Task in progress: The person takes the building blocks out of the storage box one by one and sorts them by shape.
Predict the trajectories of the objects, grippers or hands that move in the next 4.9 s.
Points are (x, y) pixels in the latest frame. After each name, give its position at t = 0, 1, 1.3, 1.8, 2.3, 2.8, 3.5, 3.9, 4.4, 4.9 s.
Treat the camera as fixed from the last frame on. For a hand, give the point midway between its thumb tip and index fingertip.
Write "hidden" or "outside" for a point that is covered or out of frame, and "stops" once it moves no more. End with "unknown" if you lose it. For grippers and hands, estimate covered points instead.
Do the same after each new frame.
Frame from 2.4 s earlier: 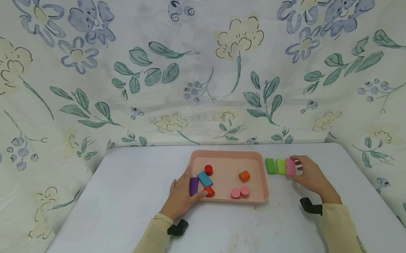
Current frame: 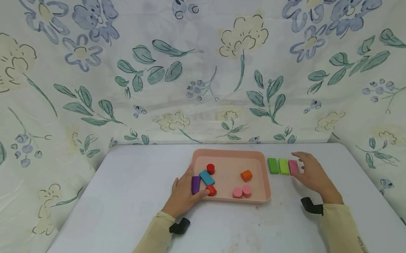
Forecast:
right hand: (279, 163) (252, 165) (242, 167) (226, 172) (208, 173) (199, 175) (196, 176) stops

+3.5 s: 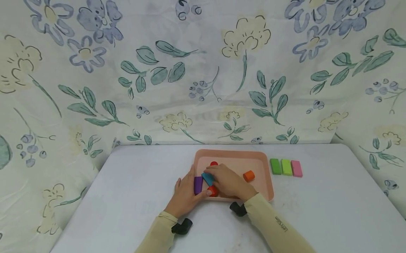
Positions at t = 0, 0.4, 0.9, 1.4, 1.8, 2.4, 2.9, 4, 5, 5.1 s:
blue rectangular block: (208, 179) (209, 179) (209, 179) (210, 178) (212, 176) (220, 174) (230, 175) (252, 175) (273, 173) (276, 172)
right hand: (198, 176) (197, 178) (198, 177) (198, 176) (201, 175) (208, 174) (218, 174) (239, 175) (261, 172) (262, 172)

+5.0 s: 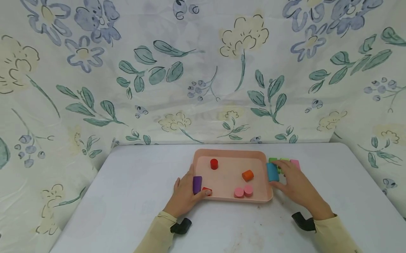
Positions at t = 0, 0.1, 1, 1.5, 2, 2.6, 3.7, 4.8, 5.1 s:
blue rectangular block: (272, 172) (274, 172) (292, 167) (300, 166) (304, 166) stops
right hand: (259, 172) (261, 171) (278, 168) (286, 167) (291, 166) (293, 166) (293, 168) (286, 165) (277, 165)

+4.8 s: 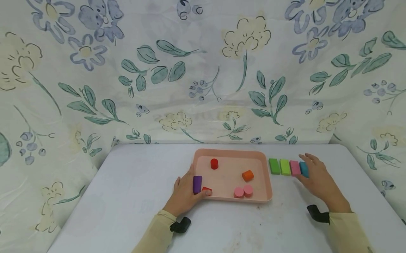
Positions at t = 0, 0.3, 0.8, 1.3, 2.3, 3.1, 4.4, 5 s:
right hand: (286, 165) (277, 166) (259, 170) (241, 182) (200, 176) (190, 179) (187, 182) (187, 180)

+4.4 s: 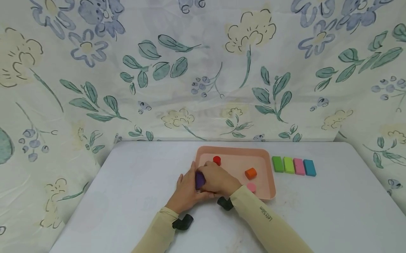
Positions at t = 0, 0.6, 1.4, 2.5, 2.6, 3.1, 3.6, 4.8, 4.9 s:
purple rectangular block: (200, 181) (201, 178) (203, 175) (218, 171) (219, 171) (228, 171) (238, 171) (266, 168) (268, 168)
right hand: (189, 179) (189, 177) (193, 175) (205, 170) (207, 171) (215, 171) (224, 170) (252, 167) (255, 167)

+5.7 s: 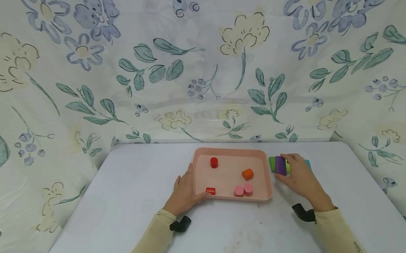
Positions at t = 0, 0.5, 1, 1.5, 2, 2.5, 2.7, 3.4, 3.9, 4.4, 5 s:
purple rectangular block: (280, 165) (290, 163) (300, 162) (308, 162) (314, 164) (317, 166) (318, 167) (318, 168) (317, 168) (316, 167) hidden
right hand: (266, 165) (276, 163) (285, 162) (293, 163) (299, 164) (304, 166) (305, 166) (305, 168) (305, 167) (302, 163) (284, 160)

